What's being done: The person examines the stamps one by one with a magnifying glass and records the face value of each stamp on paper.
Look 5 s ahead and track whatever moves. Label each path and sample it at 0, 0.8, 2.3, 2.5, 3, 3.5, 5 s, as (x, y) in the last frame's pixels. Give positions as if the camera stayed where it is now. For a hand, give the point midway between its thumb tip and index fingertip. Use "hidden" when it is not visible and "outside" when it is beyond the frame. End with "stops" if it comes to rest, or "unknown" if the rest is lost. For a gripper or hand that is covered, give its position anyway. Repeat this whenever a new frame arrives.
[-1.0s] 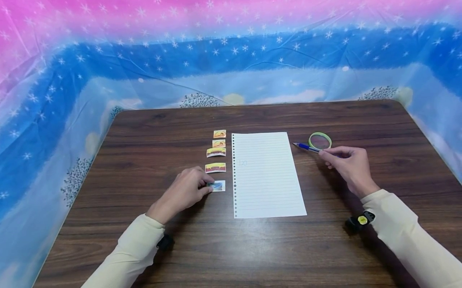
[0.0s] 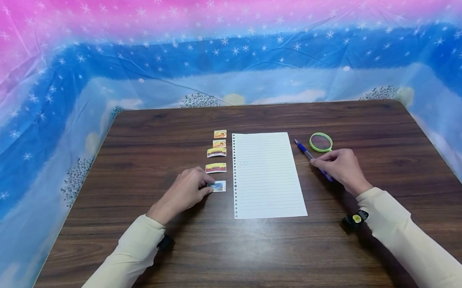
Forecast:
green magnifying glass: (321, 142) (321, 142) (321, 142) (321, 142) (321, 142) (321, 142) (280, 145)
right hand: (305, 162) (298, 164) (318, 156) (323, 156) (329, 158) (329, 160) (293, 160)

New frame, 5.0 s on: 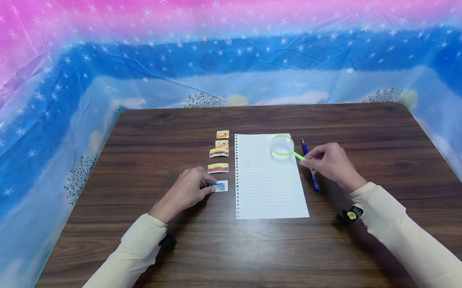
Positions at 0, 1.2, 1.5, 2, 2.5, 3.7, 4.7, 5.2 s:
green magnifying glass: (282, 146) (240, 167) (234, 172) (228, 179) (227, 182) (233, 176) (230, 170) (228, 169)
left hand: (213, 184) (213, 184) (213, 184) (213, 184) (213, 185) (212, 185) (211, 168) (211, 168)
right hand: (295, 161) (258, 179) (254, 183) (250, 188) (249, 191) (253, 186) (249, 182) (247, 181)

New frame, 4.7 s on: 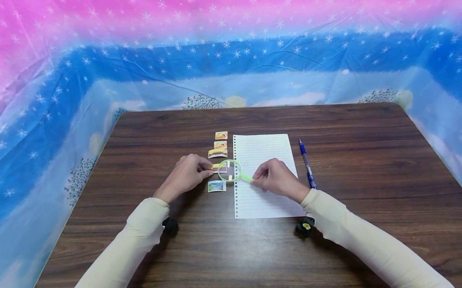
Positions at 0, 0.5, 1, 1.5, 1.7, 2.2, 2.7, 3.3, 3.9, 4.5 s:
green magnifying glass: (229, 170) (227, 169) (229, 166) (248, 152) (259, 146) (286, 137) (306, 136) (318, 139) stops
right hand: (248, 182) (245, 181) (247, 178) (264, 167) (274, 162) (297, 156) (313, 155) (322, 159) stops

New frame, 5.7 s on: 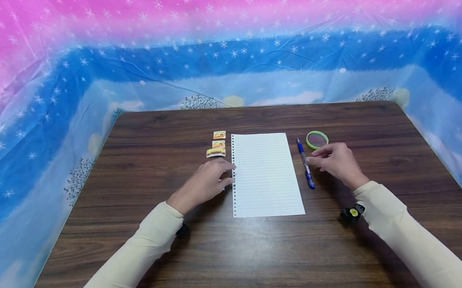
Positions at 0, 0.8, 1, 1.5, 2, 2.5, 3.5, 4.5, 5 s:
blue ballpoint pen: (305, 163) (305, 163) (306, 163) (305, 161) (307, 158) (305, 153) (297, 146) (293, 146) (294, 144)
left hand: (231, 172) (245, 190) (245, 192) stops
right hand: (301, 158) (296, 163) (297, 163) (298, 162) (299, 158) (296, 154) (289, 149) (287, 146) (286, 144)

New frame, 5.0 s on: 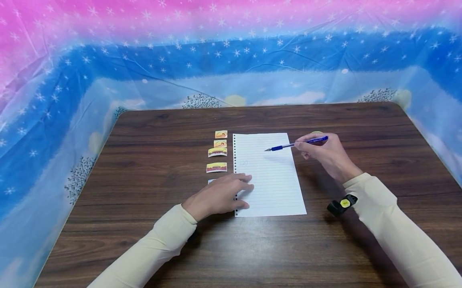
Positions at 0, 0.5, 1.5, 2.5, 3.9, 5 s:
blue ballpoint pen: (296, 144) (294, 144) (290, 145) (281, 148) (279, 152) (280, 152)
right hand: (288, 144) (285, 144) (271, 149) (259, 154) (257, 156) (258, 158)

